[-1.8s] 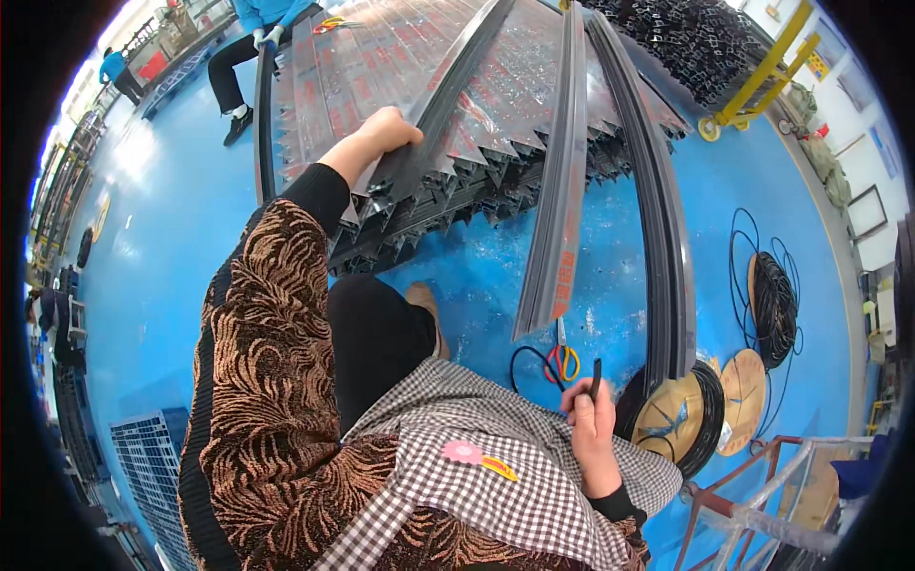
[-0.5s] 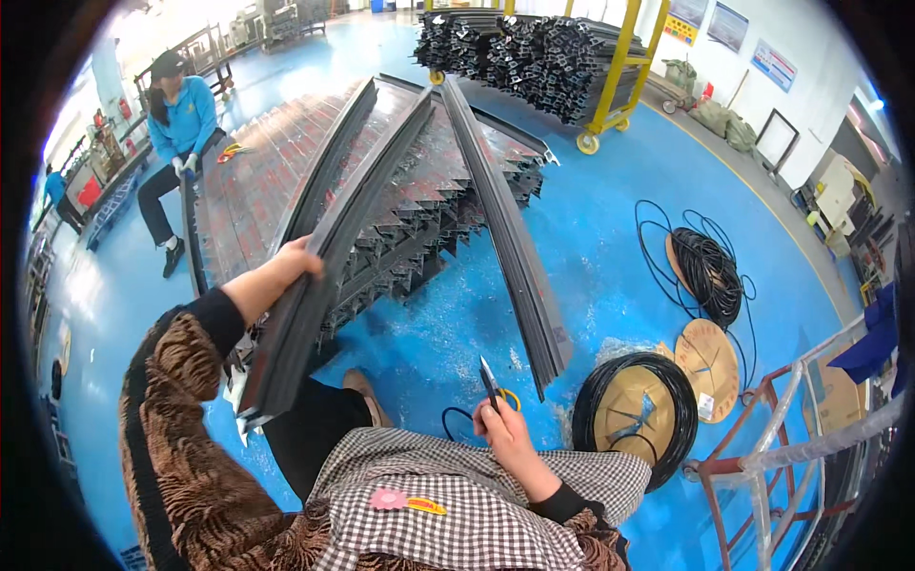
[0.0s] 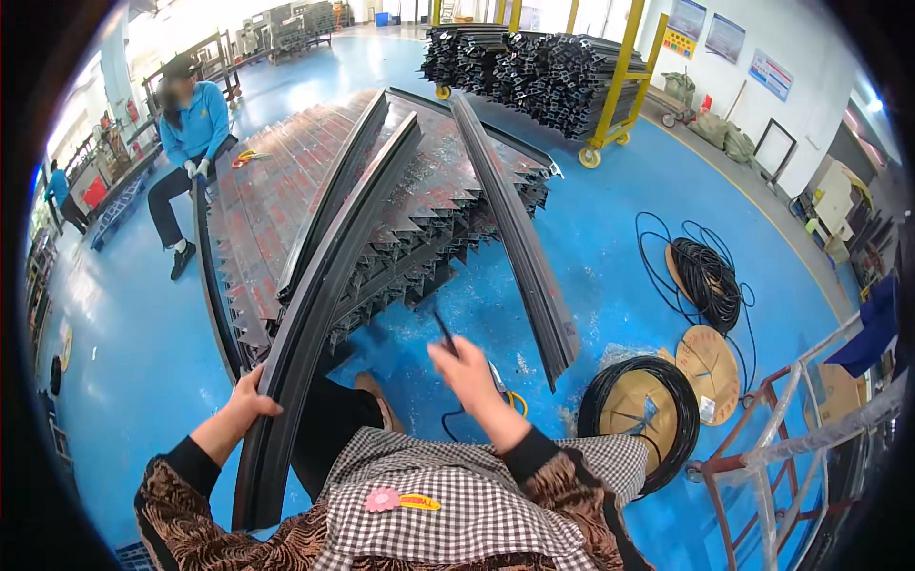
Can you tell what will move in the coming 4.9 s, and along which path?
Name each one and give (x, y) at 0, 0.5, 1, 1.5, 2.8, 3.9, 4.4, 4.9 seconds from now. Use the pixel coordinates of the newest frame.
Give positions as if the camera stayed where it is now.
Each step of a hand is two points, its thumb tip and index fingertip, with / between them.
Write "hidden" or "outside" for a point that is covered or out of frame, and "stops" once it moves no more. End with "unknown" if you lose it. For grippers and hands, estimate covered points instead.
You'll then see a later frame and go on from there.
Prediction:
long dark grey metal profile: (326, 264) (379, 286) (469, 267) (466, 280) (464, 288) (454, 271) (454, 271) (462, 281)
black rubber sealing strip: (448, 338) (494, 239) (547, 453) (494, 455) (536, 461) (519, 399) (508, 440) (513, 438)
left hand: (276, 413)/(281, 370) (219, 462)/(224, 397) (373, 190)/(407, 174) (426, 194)/(430, 178) (447, 221)/(464, 234) (516, 402)/(524, 386) (419, 283)/(423, 290) (448, 300)/(488, 321)
right hand: (436, 344)/(433, 357) (525, 221)/(509, 228) (665, 463)/(668, 449) (542, 434)/(528, 456) (530, 461)/(549, 447) (500, 408)/(498, 406) (517, 453)/(509, 451) (513, 452)/(504, 460)

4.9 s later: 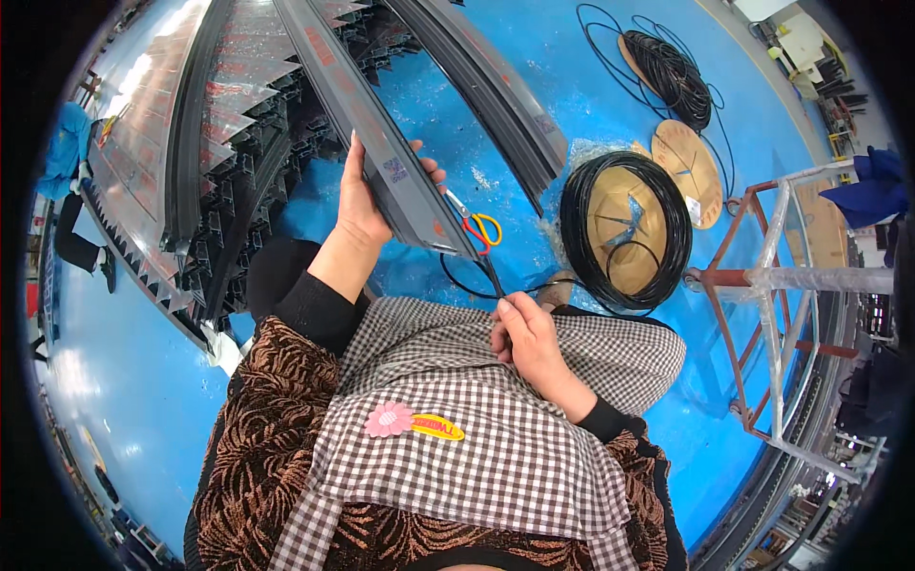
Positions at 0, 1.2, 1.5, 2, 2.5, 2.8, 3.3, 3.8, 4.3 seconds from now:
long dark grey metal profile: (343, 93) hidden hidden (346, 88) (309, 46) (297, 64) (313, 78) (307, 76) (300, 70)
black rubber sealing strip: (497, 287) (498, 278) (496, 277) (483, 246) (490, 265) (474, 264) (484, 298) (480, 282) (468, 265)
right hand: (503, 306)/(495, 319) (502, 293)/(493, 304) (501, 292)/(492, 306) (492, 256)/(483, 267) (501, 281)/(493, 290) (483, 275)/(475, 287) (487, 309)/(489, 319) (484, 293)/(479, 304) (475, 275)/(467, 290)

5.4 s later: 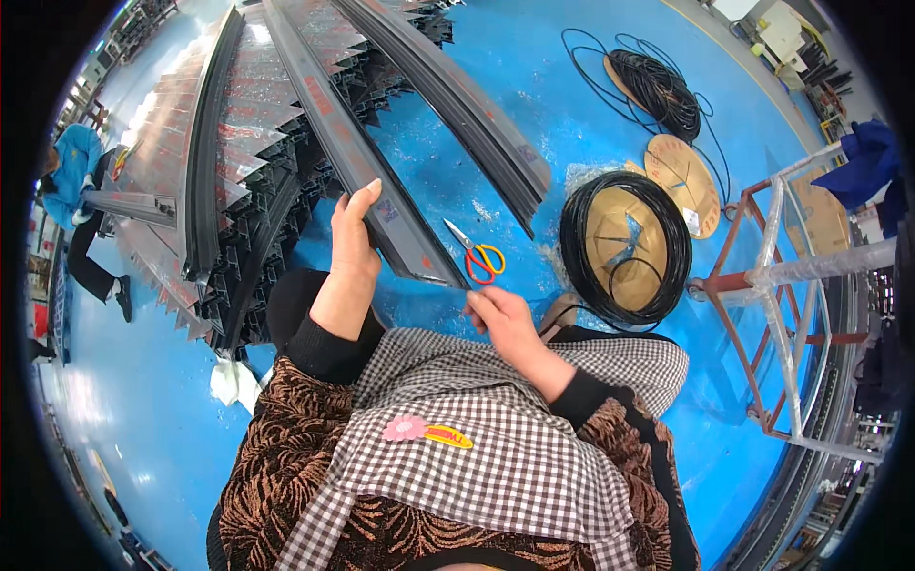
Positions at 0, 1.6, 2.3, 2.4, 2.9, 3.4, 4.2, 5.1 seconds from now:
black rubber sealing strip: (470, 291) (480, 311) (464, 296) (475, 317) (469, 301) (466, 292) (468, 282) (481, 308)

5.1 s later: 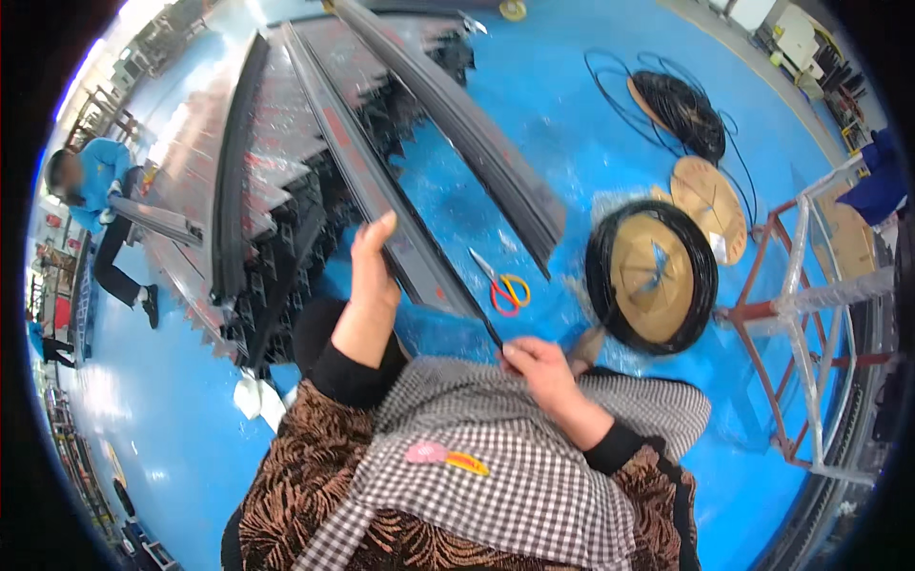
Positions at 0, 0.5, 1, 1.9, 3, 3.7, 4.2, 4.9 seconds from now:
black rubber sealing strip: (499, 344) (498, 335) (490, 321) (494, 321) (495, 332) (658, 339) (552, 350) (497, 313)
right hand: (504, 349)/(499, 354) (506, 341)/(502, 344) (496, 337)/(489, 348) (499, 328)/(492, 340) (499, 338)/(495, 346) (790, 327)/(788, 323) (739, 304)/(741, 304) (497, 319)/(489, 333)

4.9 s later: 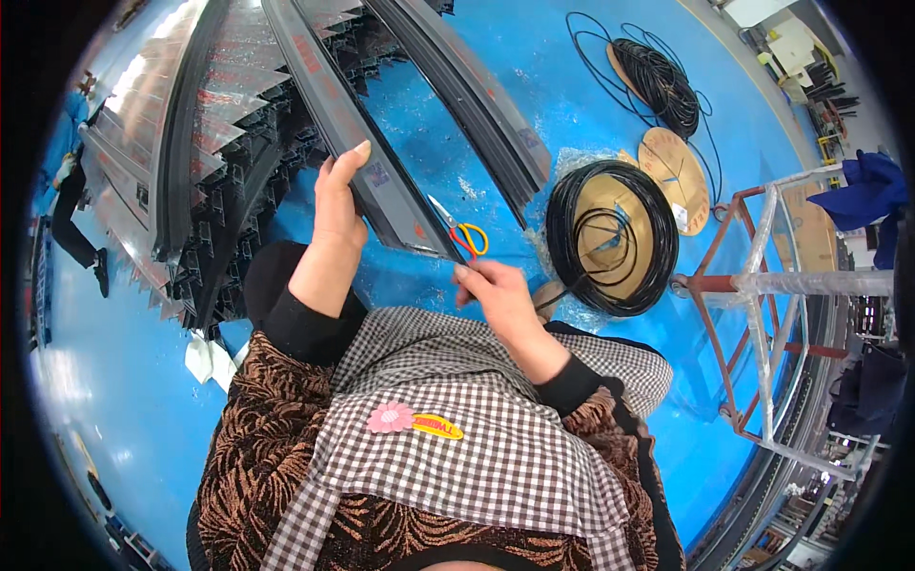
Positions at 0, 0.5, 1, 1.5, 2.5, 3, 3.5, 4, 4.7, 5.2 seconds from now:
long dark grey metal profile: (326, 89) (314, 74) (311, 76) (315, 72) (323, 73) (320, 73) (306, 74) (302, 84) (291, 83) (302, 84)
black rubber sealing strip: (465, 266) (470, 291) (459, 280) (469, 288) (459, 284) (456, 286) (448, 281) (438, 286) (416, 305) (421, 293)
left hand: (353, 154)/(367, 149) (361, 166)/(362, 158) (343, 179)/(362, 166) (365, 177)/(366, 162) (365, 183)/(360, 167) (351, 187)/(367, 172) (344, 191)/(370, 179) (348, 184)/(345, 172) (294, 210)/(336, 197) (324, 153)/(338, 148)
right hand: (466, 273)/(456, 287) (471, 291)/(460, 302) (463, 293)/(453, 300) (476, 296)/(467, 306) (467, 289)/(461, 304) (456, 297)/(462, 305) (444, 284)/(449, 289) (435, 284)/(430, 291) (404, 314)/(397, 306) (412, 309)/(414, 312)

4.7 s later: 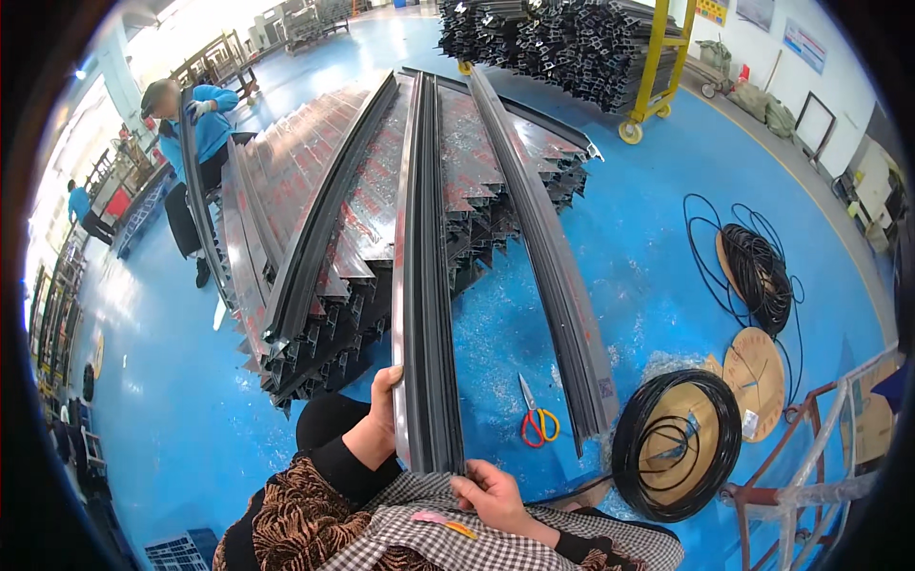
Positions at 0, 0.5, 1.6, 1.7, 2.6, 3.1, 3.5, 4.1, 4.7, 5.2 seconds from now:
long dark grey metal profile: (423, 264) (433, 271) (439, 289) stops
black rubber sealing strip: (469, 477) (477, 468) (474, 438) (480, 434) (482, 442) (471, 449) (486, 455) (483, 445) (487, 447) (503, 461)
scissors with red and yellow handles: (535, 414) (535, 414) (535, 414) (535, 414) (535, 414) (535, 418) (530, 417) (541, 457) (536, 454) (554, 440)
left hand: (398, 370)/(435, 370) (436, 336)/(450, 328) (481, 442)/(499, 454) (489, 448)/(505, 461) (484, 438)/(497, 448) (479, 452)/(494, 451) (465, 430)/(481, 431) (481, 437)/(489, 445) (488, 437)/(496, 443) (506, 456)/(510, 463)
right hand: (456, 481)/(453, 471) (464, 478)/(466, 480) (482, 392)/(473, 398) (484, 399)/(474, 406) (523, 402)/(514, 409) (543, 443)/(548, 422) (533, 432)/(538, 417) (538, 480)/(532, 457) (541, 481)/(531, 459) (567, 454)/(571, 439)

